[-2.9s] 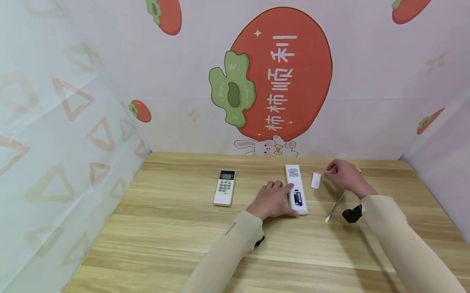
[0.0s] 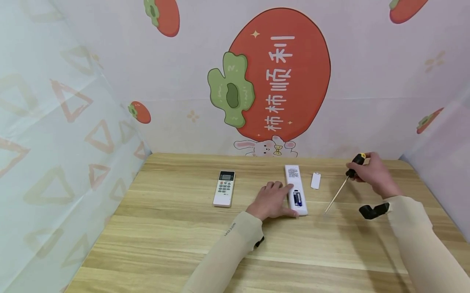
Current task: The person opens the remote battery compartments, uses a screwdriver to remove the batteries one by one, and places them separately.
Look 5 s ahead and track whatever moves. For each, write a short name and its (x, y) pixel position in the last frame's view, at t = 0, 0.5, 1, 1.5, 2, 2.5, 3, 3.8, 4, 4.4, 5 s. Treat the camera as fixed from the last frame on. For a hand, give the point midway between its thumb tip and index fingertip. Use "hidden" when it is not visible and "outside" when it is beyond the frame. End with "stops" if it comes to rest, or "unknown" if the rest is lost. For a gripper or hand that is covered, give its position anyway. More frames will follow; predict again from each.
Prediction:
black and yellow screwdriver: (344, 182) (341, 169) (338, 171) (335, 174) (332, 174) (330, 173) (328, 173) (330, 174) (328, 175) (317, 173) (306, 170)
right hand: (354, 159) (356, 146) (353, 146) (348, 149) (343, 150) (340, 150) (336, 150) (340, 152) (335, 155) (317, 153) (299, 150)

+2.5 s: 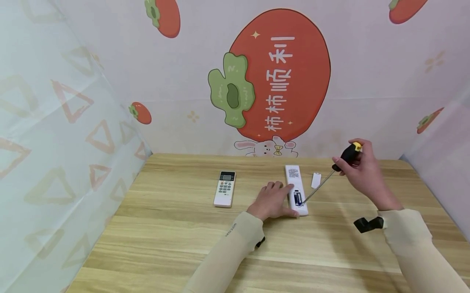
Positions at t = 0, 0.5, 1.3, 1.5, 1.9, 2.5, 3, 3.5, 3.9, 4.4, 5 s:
black and yellow screwdriver: (330, 173) (328, 173) (330, 174) (328, 175) (317, 173) (306, 170) (310, 178) (313, 183) (313, 181) (311, 177) (312, 183)
right hand: (341, 150) (336, 150) (340, 152) (335, 155) (317, 153) (299, 150) (304, 162) (308, 173) (309, 169) (306, 161) (307, 176)

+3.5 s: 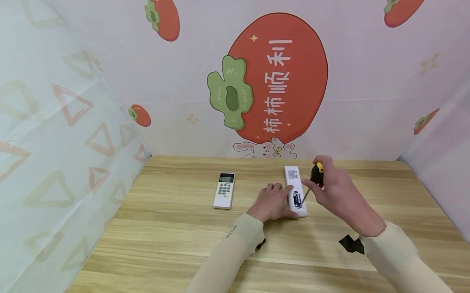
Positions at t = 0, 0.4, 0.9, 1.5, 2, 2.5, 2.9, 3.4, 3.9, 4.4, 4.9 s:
black and yellow screwdriver: (311, 184) (311, 181) (310, 177) (310, 184) (311, 187) (310, 186) (311, 186) (311, 188) (312, 184) (316, 179) (319, 170)
blue AAA battery: (299, 199) (299, 199) (299, 199) (299, 199) (299, 199) (299, 199) (299, 199) (295, 201) (318, 263) stops
right hand: (306, 174) (308, 170) (305, 162) (305, 177) (305, 179) (306, 179) (305, 178) (310, 178) (310, 174) (315, 169) (321, 161)

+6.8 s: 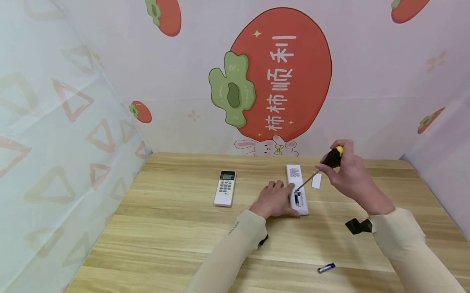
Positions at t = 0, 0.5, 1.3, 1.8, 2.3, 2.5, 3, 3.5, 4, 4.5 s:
black and yellow screwdriver: (319, 169) (309, 170) (305, 164) (306, 162) (308, 161) (309, 162) (315, 160) (323, 159) (334, 162) (347, 170)
right hand: (322, 159) (306, 159) (301, 149) (303, 147) (305, 145) (306, 145) (316, 142) (324, 140) (336, 140) (349, 146)

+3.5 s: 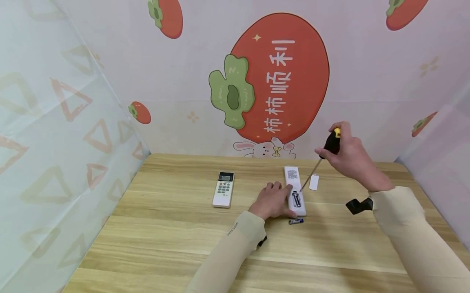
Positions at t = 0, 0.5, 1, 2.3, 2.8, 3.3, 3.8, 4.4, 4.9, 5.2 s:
black and yellow screwdriver: (320, 160) (331, 164) (344, 171) (352, 186) (348, 188) (346, 190) stops
right hand: (322, 142) (334, 142) (346, 147) (355, 165) (350, 168) (346, 171) (346, 174) (346, 173) (346, 170) (337, 168)

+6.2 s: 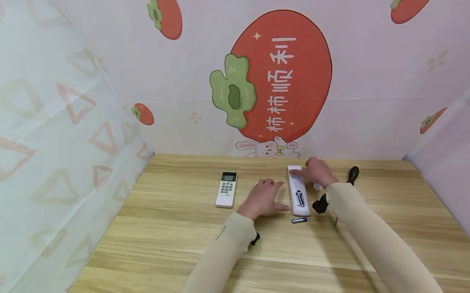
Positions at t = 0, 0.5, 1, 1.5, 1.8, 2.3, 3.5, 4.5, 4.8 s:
blue AAA battery: (300, 199) (300, 199) (294, 197) (236, 203) stops
left hand: (284, 196) (280, 193) (273, 188) (259, 177) (253, 176) (249, 176) (236, 176) (226, 182) (228, 185)
right hand: (297, 171) (293, 177) (290, 175) (288, 173) (287, 172) (292, 177) (301, 175) (305, 191) (304, 192)

